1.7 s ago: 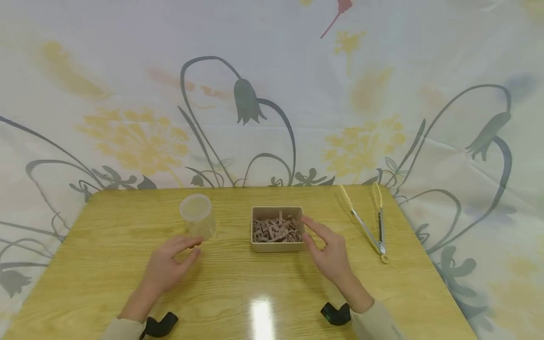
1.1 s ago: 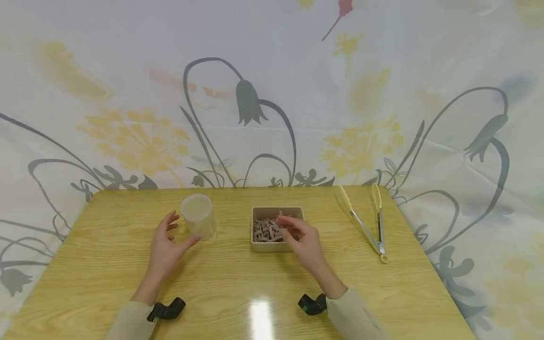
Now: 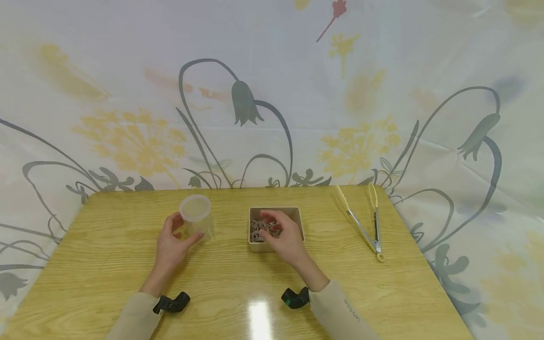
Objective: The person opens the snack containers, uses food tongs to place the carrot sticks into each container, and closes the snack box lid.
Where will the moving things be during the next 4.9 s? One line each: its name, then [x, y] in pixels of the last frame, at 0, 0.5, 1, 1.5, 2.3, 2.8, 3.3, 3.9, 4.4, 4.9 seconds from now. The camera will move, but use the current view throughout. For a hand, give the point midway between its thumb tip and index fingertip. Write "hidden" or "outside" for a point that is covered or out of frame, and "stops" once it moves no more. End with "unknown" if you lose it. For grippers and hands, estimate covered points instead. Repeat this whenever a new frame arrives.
clear plastic jar: [198, 222] [202, 228] [219, 240] [229, 246] [237, 251] [241, 254] [240, 255] [238, 262] [241, 259] [242, 260]
round translucent lid: [195, 208] [208, 209] [230, 224] [248, 236] [262, 244] [266, 246] [266, 248] [266, 254] stops
left hand: [197, 223] [203, 227] [220, 242] [230, 248] [240, 253] [245, 259] [245, 262] [242, 264] stops
right hand: [263, 221] [258, 224] [254, 230] [255, 239] [262, 239] [268, 239] [265, 238] [263, 249] [269, 239] [266, 243]

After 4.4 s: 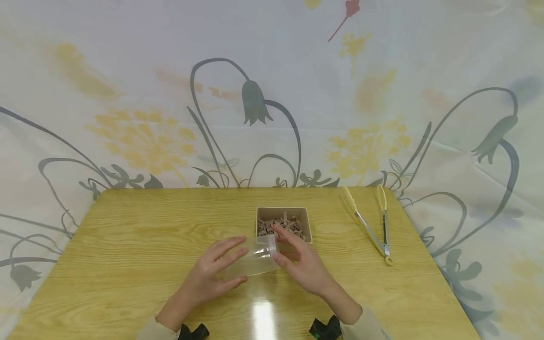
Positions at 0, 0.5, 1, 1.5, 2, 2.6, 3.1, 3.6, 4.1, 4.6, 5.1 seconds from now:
right hand: [276, 239] [273, 243] [272, 249] [276, 243] [274, 248] [278, 242] [272, 248] [273, 249] [271, 243] [271, 248] [271, 256]

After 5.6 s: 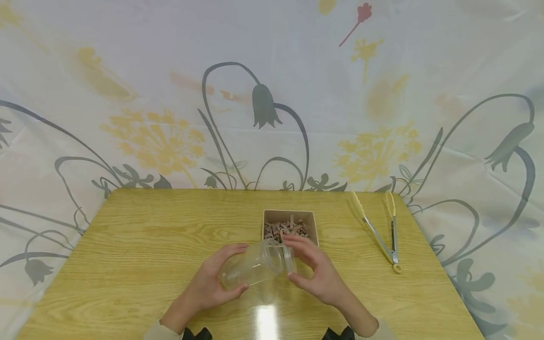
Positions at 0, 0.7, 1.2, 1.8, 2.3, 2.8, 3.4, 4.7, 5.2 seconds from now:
round translucent lid: [289, 260] [295, 274] [298, 279] [301, 279] [294, 280] stops
right hand: [288, 258] [294, 271] [300, 277] [306, 277] [305, 278] [305, 278] [318, 271] [390, 229] [386, 237]

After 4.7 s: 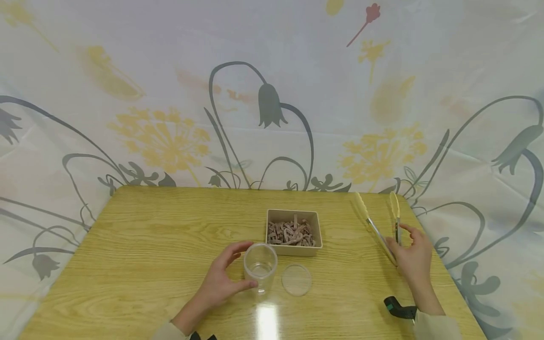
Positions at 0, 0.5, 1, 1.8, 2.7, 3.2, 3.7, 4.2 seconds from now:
yellow-tipped metal tongs: [386, 233] [385, 233] [388, 233] [395, 233] [388, 234] [378, 232] [371, 233] [365, 227]
right hand: [394, 231] [390, 239] [389, 228] [395, 230] [389, 230] [378, 233] [373, 231] [366, 227]

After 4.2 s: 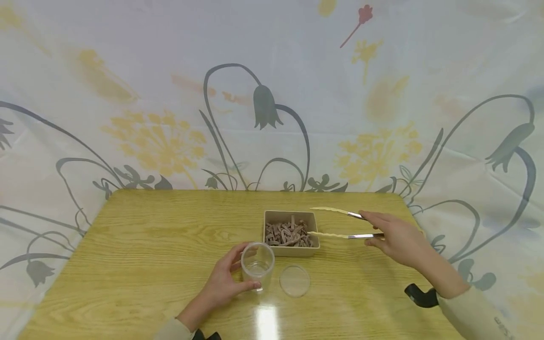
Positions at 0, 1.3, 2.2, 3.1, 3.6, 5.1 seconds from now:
yellow-tipped metal tongs: [362, 227] [336, 223] [342, 222] [348, 213] [350, 210] [322, 230]
bunch of brownish carrot sticks: hidden [286, 232] [287, 229] [286, 220] [285, 216] [260, 250]
right hand: [363, 226] [336, 224] [341, 221] [346, 212] [348, 210] [325, 229]

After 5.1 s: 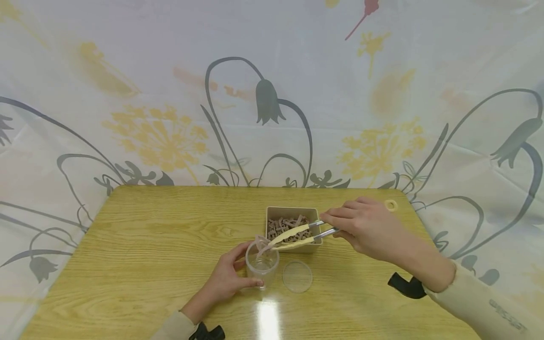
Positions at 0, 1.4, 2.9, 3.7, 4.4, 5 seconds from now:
yellow-tipped metal tongs: [326, 227] [303, 233] [321, 213] [342, 211] [336, 217] [337, 216]
bunch of brownish carrot sticks: [263, 246] [259, 260] [263, 266] stops
right hand: [329, 225] [302, 227] [324, 208] [342, 210] [334, 218] [335, 217]

